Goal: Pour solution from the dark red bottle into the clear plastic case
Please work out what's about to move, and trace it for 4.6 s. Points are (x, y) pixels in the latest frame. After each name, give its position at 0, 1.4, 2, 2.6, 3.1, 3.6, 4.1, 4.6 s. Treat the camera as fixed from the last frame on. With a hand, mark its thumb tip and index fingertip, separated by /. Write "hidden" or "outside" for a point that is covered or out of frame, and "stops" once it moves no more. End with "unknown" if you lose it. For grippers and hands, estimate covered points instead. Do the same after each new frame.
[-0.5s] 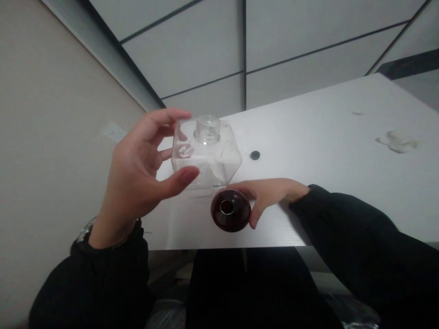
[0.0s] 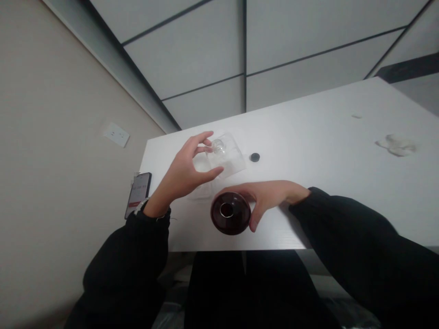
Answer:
dark red bottle: (230, 213) (266, 175) (258, 171) (270, 183) (280, 200) (275, 224) (263, 223) (259, 223)
clear square plastic container: (224, 155) (222, 184) stops
clear square plastic container: (200, 186) (200, 186) (200, 186) (223, 224) (231, 217) (236, 222) stops
left hand: (221, 169)/(214, 136) (218, 199)/(216, 163) (215, 203)/(195, 157) (224, 240)/(217, 211) (232, 230)/(223, 202) (239, 239)/(228, 207) stops
right hand: (252, 241)/(211, 208) (274, 198)/(246, 171) (269, 194)/(243, 156) (257, 200)/(268, 167) (261, 217)/(282, 181) (270, 243)/(265, 198) (272, 246)/(253, 200) (272, 244)/(248, 198)

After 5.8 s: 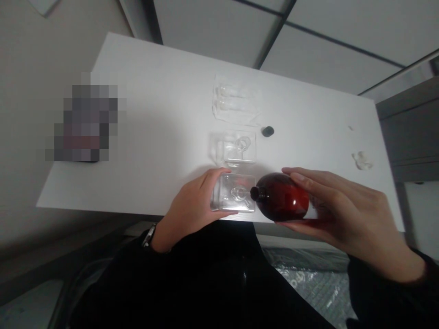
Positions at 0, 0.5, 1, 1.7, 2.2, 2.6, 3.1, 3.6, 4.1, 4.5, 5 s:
left hand: (233, 211)/(230, 172) (235, 212)/(230, 172) (231, 211)/(230, 173) (236, 212)/(228, 172) (234, 211)/(229, 173) (236, 211)/(230, 173) (235, 211)/(230, 173) (234, 211)/(227, 169) (232, 210)/(208, 145) (233, 211)/(206, 143) (233, 213)/(214, 147)
right hand: (279, 219)/(293, 170) (282, 216)/(293, 168) (283, 216)/(288, 170) (286, 214)/(290, 173) (286, 212)/(292, 167) (285, 211)/(292, 167) (286, 213)/(292, 169) (286, 211)/(291, 167) (285, 212)/(286, 171) (284, 213)/(286, 177) (282, 211)/(285, 177)

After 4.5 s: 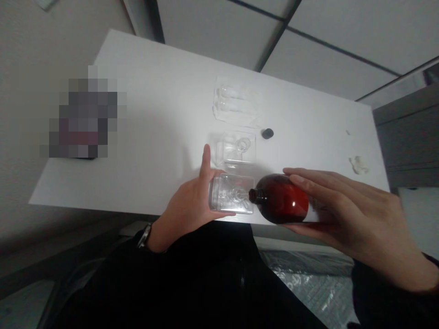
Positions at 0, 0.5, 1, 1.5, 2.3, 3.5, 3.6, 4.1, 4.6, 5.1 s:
left hand: (231, 213)/(205, 143) (231, 214)/(214, 148) (231, 215)/(222, 162) (230, 214)/(222, 161) (231, 214)/(223, 165) (232, 214)/(223, 172) stops
right hand: (283, 215)/(285, 179) (280, 213)/(284, 179) (281, 211)/(284, 179) (283, 214)/(286, 180) (283, 211)/(285, 177) (288, 209)/(288, 180) (289, 208)/(289, 179) (289, 209)/(288, 180) (296, 209)/(292, 171) (300, 206)/(289, 176)

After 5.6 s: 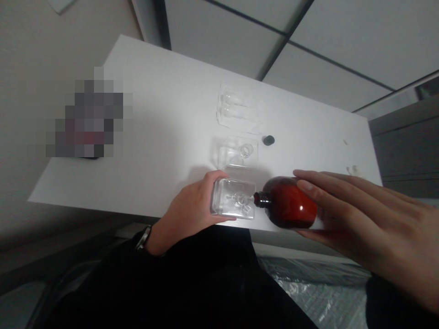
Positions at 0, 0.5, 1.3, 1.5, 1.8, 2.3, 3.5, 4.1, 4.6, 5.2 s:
dark red bottle: (291, 202) (284, 207) (302, 218) (309, 221) (307, 218) (305, 210) (292, 182) (290, 182) (291, 181) (293, 178)
clear square plastic container: (241, 153) (241, 153) (241, 153) (241, 153) (241, 153) (241, 153) (247, 178) stops
clear square plastic container: (235, 198) (233, 199) (190, 174) (193, 162) (203, 152) (214, 150) (221, 175) stops
left hand: (231, 218)/(226, 177) (231, 218)/(225, 180) (189, 189)/(177, 153) (194, 178)/(184, 141) (201, 168)/(198, 131) (226, 176)/(235, 111) (229, 196)/(242, 139) stops
right hand: (302, 211)/(290, 182) (276, 221)/(283, 181) (278, 227)/(301, 195) (283, 227)/(305, 196) (284, 224)/(304, 196) (280, 218)/(306, 190) (289, 192)/(300, 160) (291, 193)/(296, 164) (293, 191)/(296, 162) (297, 192)/(295, 156)

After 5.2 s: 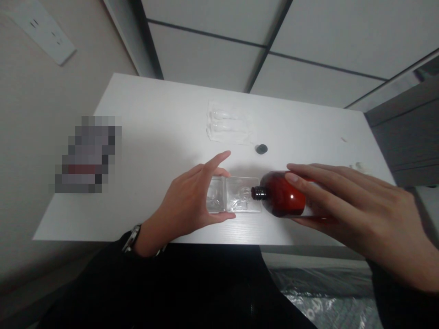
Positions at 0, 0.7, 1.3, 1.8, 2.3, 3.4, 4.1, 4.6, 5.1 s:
dark red bottle: (285, 194) (285, 195) (284, 195) (284, 194) (285, 194) (296, 194) (301, 193) (304, 192) (307, 191)
right hand: (293, 206)/(281, 173) (294, 208)/(279, 172) (296, 204)/(281, 177) (298, 203)/(284, 178) (300, 204)/(283, 179) (312, 200)/(287, 176) (326, 199)/(290, 176) (335, 197)/(297, 174) (348, 201)/(307, 177)

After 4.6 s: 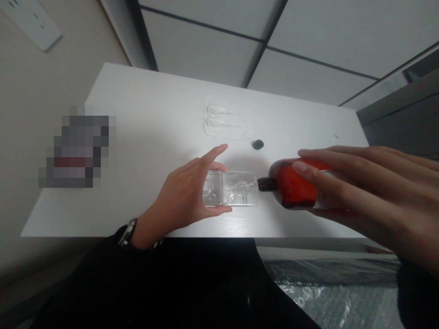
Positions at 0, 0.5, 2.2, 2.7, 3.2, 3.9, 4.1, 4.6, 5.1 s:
dark red bottle: (299, 184) (302, 183) (296, 182) (291, 182) (292, 180) (290, 183) (284, 183) (316, 173) (278, 156)
clear square plastic container: (240, 188) (240, 188) (239, 189) (238, 188) (238, 188) (238, 188) (238, 188) (234, 177) (228, 158)
clear square plastic container: (213, 188) (213, 188) (214, 189) (213, 189) (213, 189) (212, 188) (211, 188) (205, 177) (201, 155)
left hand: (224, 206)/(228, 149) (224, 205)/(227, 148) (225, 205)/(226, 148) (225, 204)/(227, 148) (225, 205)/(227, 148) (223, 204)/(227, 147) (221, 203)/(227, 147) (216, 191)/(216, 138) (215, 172)/(210, 119)
right hand: (328, 189)/(292, 166) (339, 192)/(302, 168) (355, 190)/(289, 178) (328, 190)/(290, 182) (349, 190)/(288, 181) (313, 190)/(274, 170) (292, 198)/(278, 164) (292, 194)/(319, 152) (268, 176)/(279, 136)

